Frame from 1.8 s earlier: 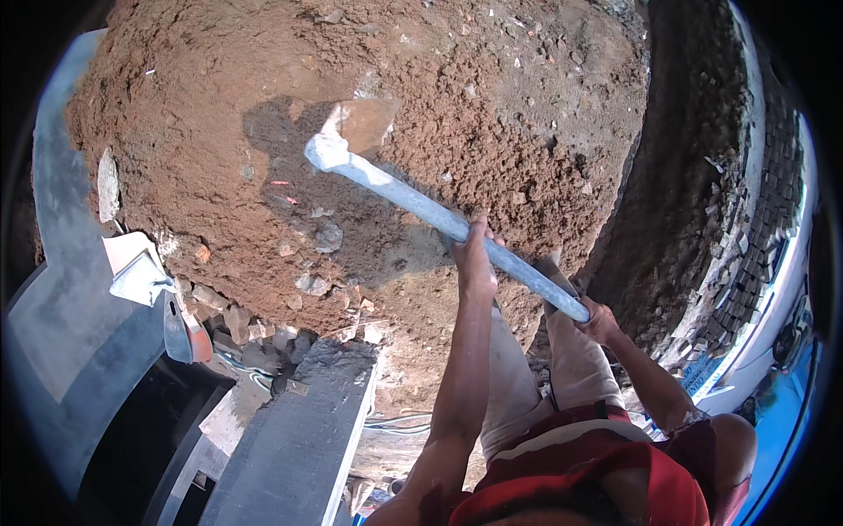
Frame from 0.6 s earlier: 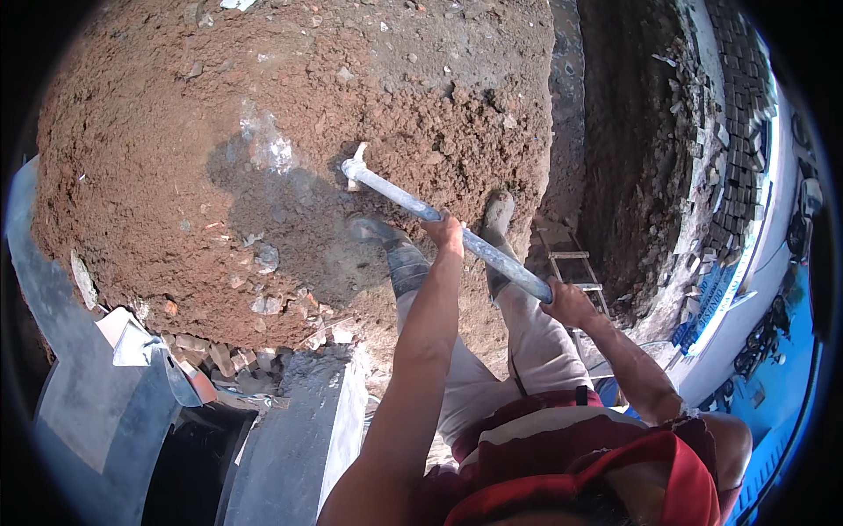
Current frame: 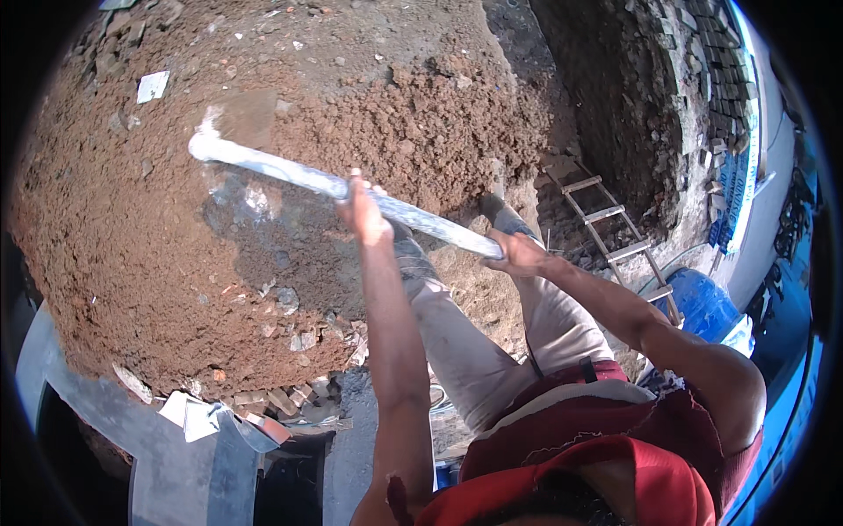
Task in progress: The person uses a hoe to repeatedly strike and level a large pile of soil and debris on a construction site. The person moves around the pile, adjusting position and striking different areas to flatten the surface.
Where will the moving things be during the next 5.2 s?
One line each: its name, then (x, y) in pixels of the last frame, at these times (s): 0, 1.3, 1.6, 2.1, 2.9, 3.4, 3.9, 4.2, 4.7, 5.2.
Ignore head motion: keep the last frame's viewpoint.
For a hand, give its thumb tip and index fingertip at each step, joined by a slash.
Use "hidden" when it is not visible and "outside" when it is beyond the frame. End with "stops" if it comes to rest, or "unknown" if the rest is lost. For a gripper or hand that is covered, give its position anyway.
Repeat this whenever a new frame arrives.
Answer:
hoe with a long blue-grey handle: (323, 184) (519, 181) (448, 50) (498, 167) (510, 205) (550, 275) (468, 166) (412, 147) (500, 226) (553, 262)
left hand: (350, 177)/(352, 182) (517, 155)/(517, 171) (441, 63)/(418, 63) (489, 174)/(464, 167) (494, 177)/(481, 175) (553, 271)/(548, 273) (442, 127)/(441, 139) (394, 134)/(383, 141) (490, 222)/(469, 218) (560, 256)/(557, 261)
right hand: (484, 263)/(485, 240) (571, 316)/(575, 305) (480, 167)/(479, 171) (516, 261)/(510, 274) (528, 294)/(521, 294) (576, 362)/(582, 359) (501, 274)/(493, 260) (452, 233)/(445, 229) (541, 306)/(536, 300) (587, 351)/(593, 346)

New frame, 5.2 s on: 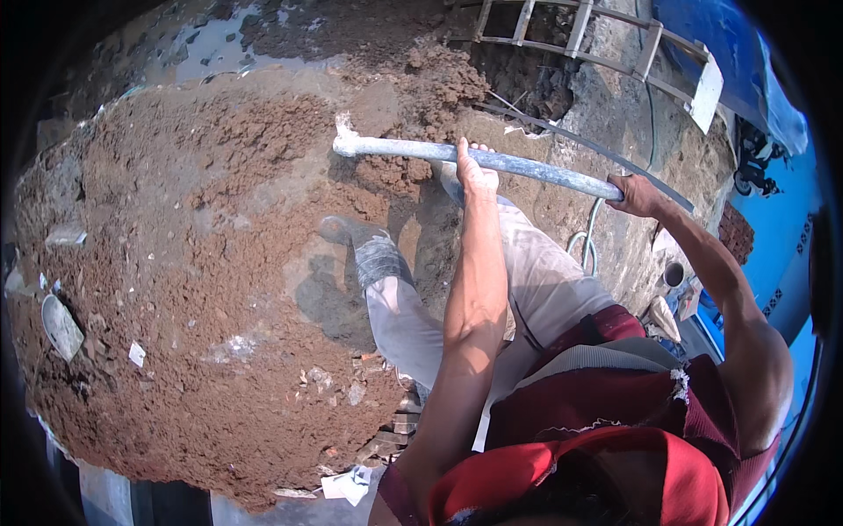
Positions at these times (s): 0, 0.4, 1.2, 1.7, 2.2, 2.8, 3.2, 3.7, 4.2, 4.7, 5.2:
hoe with a long blue-grey handle: (454, 154) (208, 289) (323, 230) (417, 164) (199, 241) (380, 123) (453, 140) (242, 218) (430, 136) (242, 272) (242, 317)
left hand: (458, 137)/(465, 144) (209, 267)/(207, 274) (359, 214)/(330, 234) (468, 162)/(470, 169) (216, 227)/(219, 228) (431, 129)/(405, 136) (490, 146)/(490, 149) (257, 204)/(254, 213) (454, 123)/(458, 131) (259, 247)/(261, 253) (262, 296)/(256, 306)
right hand: (610, 207)/(614, 192) (323, 316)/(322, 308) (422, 257)/(433, 253) (579, 258)/(572, 244) (238, 275)/(243, 274) (486, 184)/(494, 186) (585, 241)/(577, 230) (314, 267)/(317, 264) (579, 225)/(573, 213) (398, 295)/(390, 281) (302, 357)/(309, 353)

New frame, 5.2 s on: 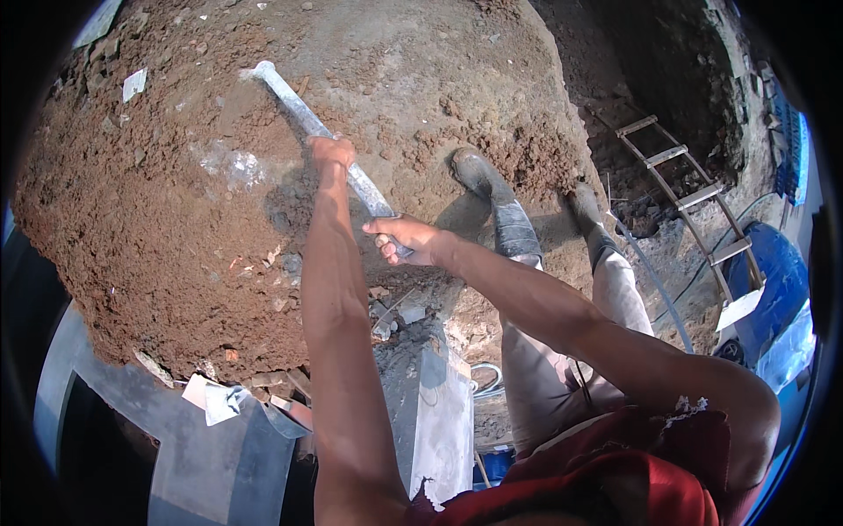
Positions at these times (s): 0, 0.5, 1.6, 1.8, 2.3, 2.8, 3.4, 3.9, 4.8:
hoe with a long blue-grey handle: (316, 131) (487, 172) (615, 234) (586, 198) (612, 249) (584, 245) (413, 272) (424, 279) (459, 261)
left hand: (342, 136)/(318, 142) (494, 175)/(467, 178) (637, 267)/(631, 265) (601, 216)/(584, 217) (617, 264)/(606, 260) (561, 218)/(559, 231) (401, 303)/(409, 308) (412, 304)/(418, 306) (425, 347)/(415, 335)
right hand: (364, 228)/(374, 231) (550, 276)/(557, 278) (638, 343)/(638, 335) (614, 309)/(614, 299) (625, 346)/(626, 337) (619, 337)/(614, 321) (645, 349)/(641, 349) (634, 330)/(629, 331) (652, 307)/(648, 307)

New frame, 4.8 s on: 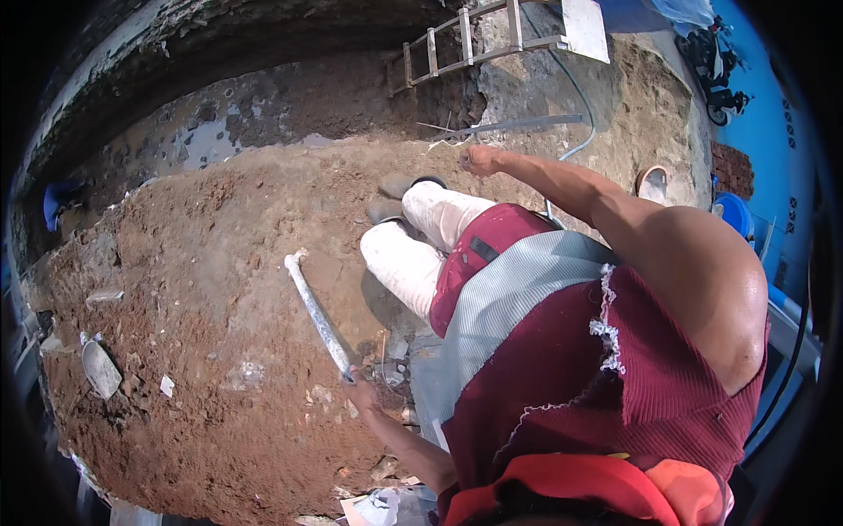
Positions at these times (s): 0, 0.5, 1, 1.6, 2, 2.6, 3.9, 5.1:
hoe with a long blue-grey handle: (317, 316) (300, 323) (302, 323) (303, 322) (301, 322) (302, 328) (297, 344) (293, 326)
left hand: (351, 368)/(349, 366) (315, 361)/(322, 362) (312, 349)/(318, 349) (313, 347)/(320, 346) (315, 343)/(322, 342) (312, 345)/(320, 344) (316, 367)/(320, 364) (325, 337)/(326, 340)
right hand: (463, 166)/(466, 169) (450, 136)/(453, 141) (455, 126)/(455, 129) (475, 123)/(476, 127) (478, 110)/(478, 112) (458, 100)/(458, 102) unknown

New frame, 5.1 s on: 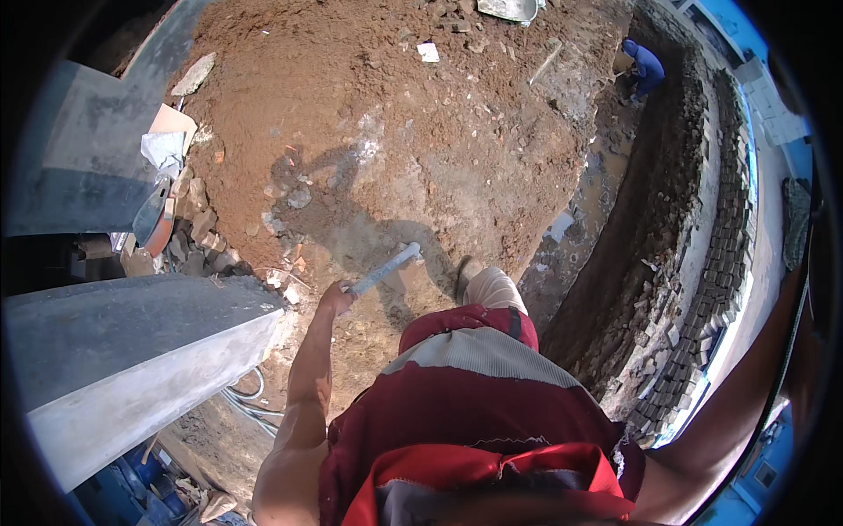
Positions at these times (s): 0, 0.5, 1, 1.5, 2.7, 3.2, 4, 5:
hoe with a long blue-grey handle: (382, 271) (398, 274) (410, 274) (400, 237) (385, 62) hidden outside (467, 142)
left hand: (357, 296)/(352, 285) (385, 306)/(382, 291) (417, 312)/(421, 299) (395, 246)/(400, 244) (357, 45)/(364, 55) unknown

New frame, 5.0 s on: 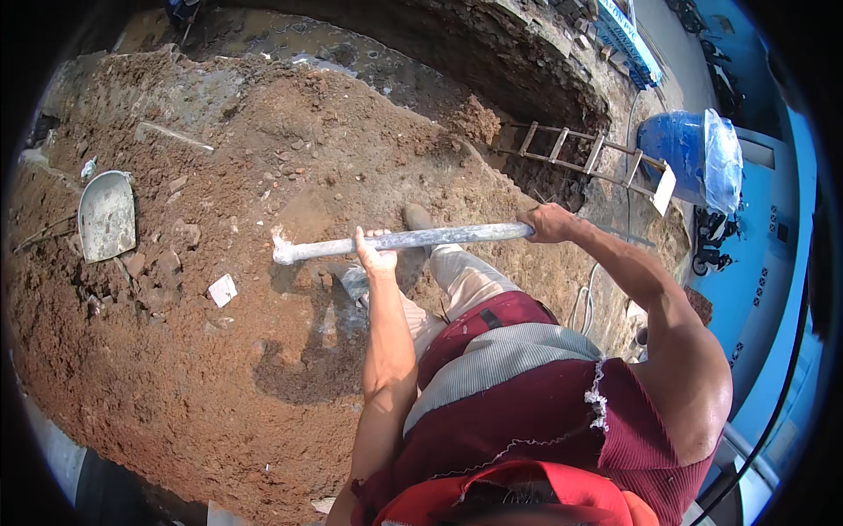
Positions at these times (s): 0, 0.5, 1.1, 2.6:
hoe with a long blue-grey handle: (389, 242) (339, 446) outside (486, 267)
left hand: (354, 226)/(365, 236) (279, 495)/(299, 491) unknown
right hand: (529, 236)/(527, 226) (417, 342)/(403, 317) outside (601, 280)/(601, 269)

